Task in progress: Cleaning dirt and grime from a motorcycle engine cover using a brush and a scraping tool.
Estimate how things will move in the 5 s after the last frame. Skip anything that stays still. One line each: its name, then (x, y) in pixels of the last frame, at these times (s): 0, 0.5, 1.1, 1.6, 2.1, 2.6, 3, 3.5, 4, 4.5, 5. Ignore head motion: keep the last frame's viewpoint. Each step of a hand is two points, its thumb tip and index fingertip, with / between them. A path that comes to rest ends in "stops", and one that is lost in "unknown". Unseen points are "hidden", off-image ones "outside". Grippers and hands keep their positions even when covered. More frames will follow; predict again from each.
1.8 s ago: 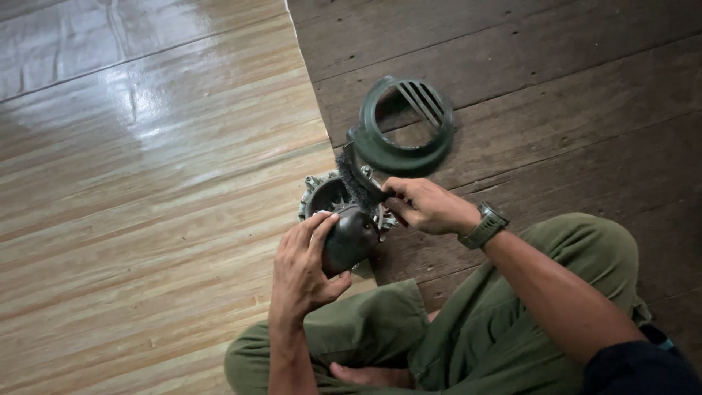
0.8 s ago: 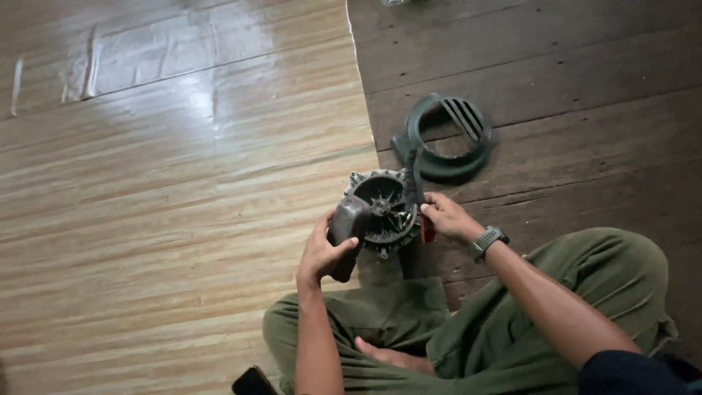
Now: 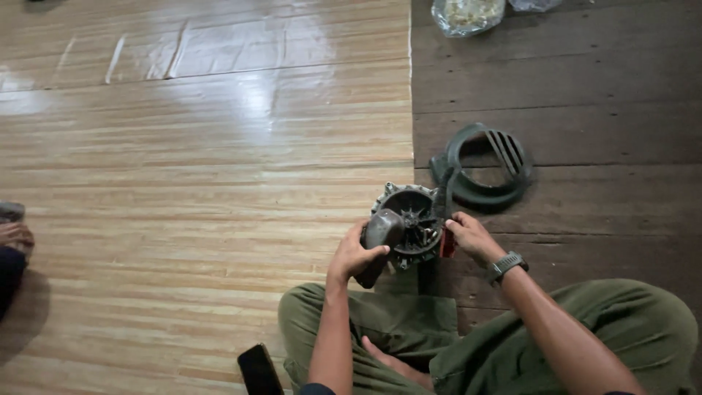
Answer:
dark oblong metal engine cover: (378, 244) (391, 241) (411, 231) (458, 205) (471, 195) (410, 214) (379, 257) (400, 256) (405, 255) (420, 252) (453, 225)
wire brush with red handle: (445, 210) (455, 209) (478, 168) (531, 162) (541, 167) (509, 165) (453, 182) (479, 203) (433, 233) (432, 235) (510, 190)
round ribbed metal engine casing: (409, 223) (419, 224) (446, 203) (499, 189) (514, 180) (547, 183) (547, 183) hidden hidden hidden hidden
green slotted fan shroud: (486, 167) (486, 167) (486, 167) (486, 167) (486, 167) (486, 167) (486, 167) (501, 203) (464, 227) (458, 231) (445, 230)
left hand: (389, 249)/(374, 222) (400, 242)/(386, 217) (420, 232)/(403, 206) (465, 196)/(454, 179) (473, 189)/(472, 170) (415, 219)/(402, 184) (388, 266)/(373, 234) (405, 268)/(397, 237) (410, 266)/(400, 232) (428, 267)/(415, 231) (458, 256)/(443, 199)
right hand: (448, 221)/(445, 221) (453, 220)/(455, 219) (480, 183)/(477, 186) (527, 174)/(534, 173) (549, 183)/(544, 183) (510, 192)/(516, 162) (459, 199)/(457, 201) (486, 217)/(487, 213) (443, 249)/(444, 242) (438, 253)/(440, 247) (515, 205)/(507, 211)

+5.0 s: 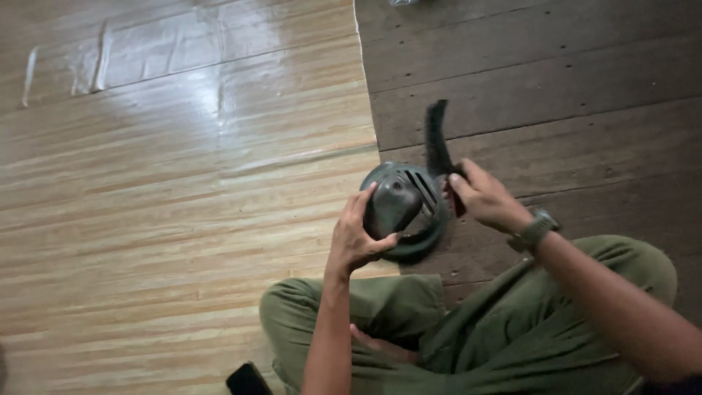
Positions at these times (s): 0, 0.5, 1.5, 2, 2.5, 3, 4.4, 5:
dark oblong metal engine cover: (392, 208) (390, 199) (386, 203) (385, 206) (388, 208) (384, 204) (381, 196) (382, 195)
wire brush with red handle: (443, 159) (419, 164) (420, 174) (418, 171) (422, 175) (419, 178) (419, 184) (420, 185)
left hand: (402, 240)/(376, 183) (396, 232)/(377, 179) (390, 234)/(376, 180) (389, 236)/(377, 182) (390, 239)/(378, 184) (386, 232)/(372, 180) (386, 228)/(364, 175) (387, 226)/(365, 175)
right hand: (449, 175)/(444, 181) (436, 174)/(426, 177) (435, 184)/(428, 189) (432, 182)/(426, 188) (437, 183)/(432, 190) (438, 193)/(441, 193) (438, 200)/(448, 202) (440, 199)/(448, 201)

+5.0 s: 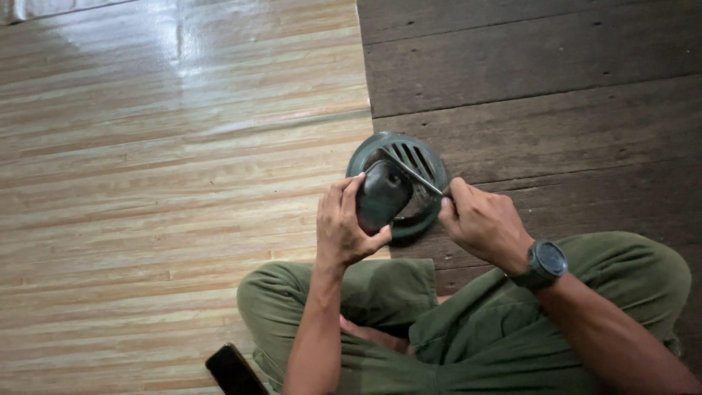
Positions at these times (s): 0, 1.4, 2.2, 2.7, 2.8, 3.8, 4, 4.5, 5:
dark oblong metal engine cover: (383, 194) (389, 200) (402, 206) (428, 215) (425, 214) (392, 193) (388, 192) (391, 196) (397, 201)
wire brush with red handle: (426, 183) (428, 182) (447, 138) (469, 134) (466, 137) (459, 158) (457, 159) (456, 160) (444, 165)
left hand: (387, 228)/(365, 172) (389, 234)/(375, 183) (402, 238)/(393, 181) (420, 243)/(409, 188) (419, 241)/(399, 184) (392, 223)/(350, 170) (390, 220)/(350, 172) (394, 225)/(357, 174) (401, 230)/(361, 171)
right hand: (448, 202)/(455, 203) (450, 196)/(461, 199) (461, 161)/(459, 162) (476, 154)/(468, 158) (474, 155)/(467, 159) (487, 170)/(486, 165) (487, 168)/(485, 165) (488, 163)/(480, 160) (470, 166)/(474, 167)

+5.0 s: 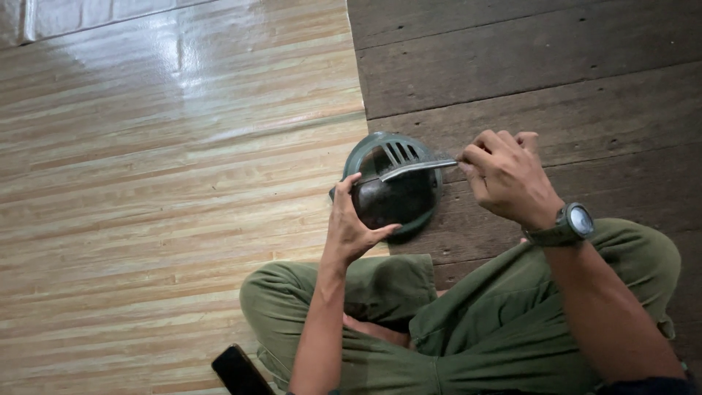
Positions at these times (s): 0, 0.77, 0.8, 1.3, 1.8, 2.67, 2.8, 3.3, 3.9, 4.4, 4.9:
dark oblong metal engine cover: (394, 200) (399, 199) (400, 199) (399, 197) (402, 197) (407, 201) (407, 200) stops
wire brush with red handle: (439, 163) (441, 162) (437, 163) (430, 160) (433, 160) (438, 164) (434, 165) (427, 167) (426, 161) (427, 154) (426, 151)
left hand: (399, 228)/(359, 171) (404, 229)/(358, 175) (404, 229)/(358, 175) (393, 224)/(354, 180) (392, 226)/(354, 184) (398, 232)/(356, 189) (399, 233)/(357, 189) (399, 233)/(358, 192) (404, 235)/(359, 195) stops
right hand: (464, 164)/(468, 164) (465, 161)/(473, 161) (461, 162)/(470, 163) (453, 157)/(461, 156) (453, 155)/(463, 153) (456, 162)/(465, 160) (456, 164)/(464, 161) (445, 167)/(455, 164) (442, 161)/(454, 161) (445, 154)/(455, 156) (443, 163)/(445, 156)

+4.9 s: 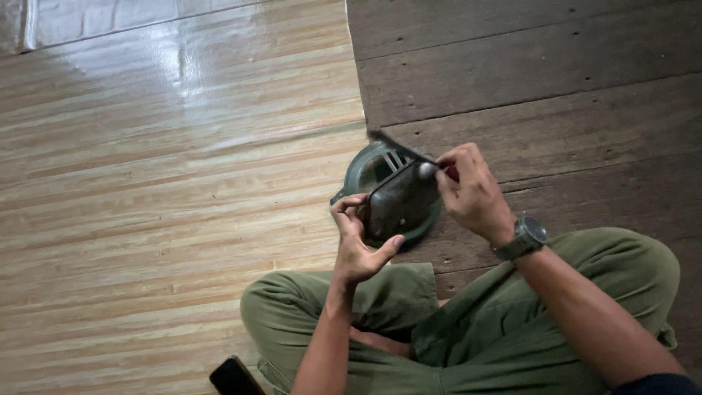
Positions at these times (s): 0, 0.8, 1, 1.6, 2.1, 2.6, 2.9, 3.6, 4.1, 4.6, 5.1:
wire brush with red handle: (423, 158) (424, 156) (411, 168) (423, 158) (415, 164) (405, 176) (413, 167) (417, 164) (417, 162) (413, 165) (409, 172)
right hand: (440, 169)/(442, 162) (437, 171)/(441, 164) (428, 181)/(430, 175) (443, 169)/(443, 163) (433, 175)/(434, 170) (422, 186)/(423, 179) (431, 177)/(432, 172) (435, 175)/(436, 170) (436, 174)/(436, 168) (432, 177)/(433, 172) (428, 181)/(429, 176)

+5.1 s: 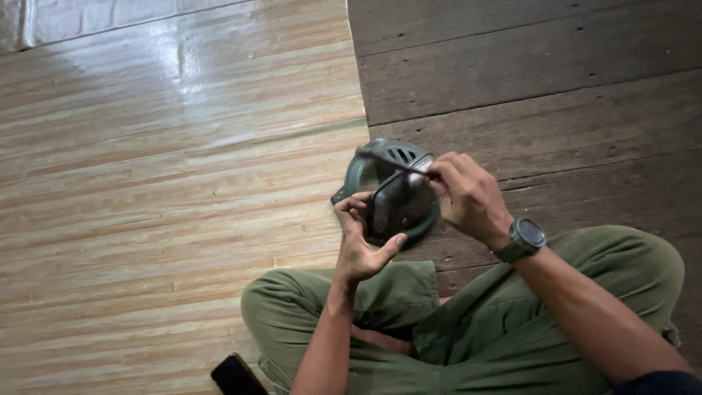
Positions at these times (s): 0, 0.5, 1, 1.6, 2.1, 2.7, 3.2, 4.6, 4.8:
wire brush with red handle: (411, 170) (412, 171) (413, 169) (419, 164) (408, 178) (422, 171) (430, 170) (428, 172) (424, 173)
left hand: (405, 238)/(363, 211) (408, 239)/(364, 212) (405, 238)/(362, 211) (398, 233)/(359, 214) stops
right hand: (430, 179)/(431, 174) (429, 179)/(430, 173) (430, 177)/(431, 172) (437, 172)/(436, 167) (426, 184)/(425, 177) (442, 173)/(437, 167) stops

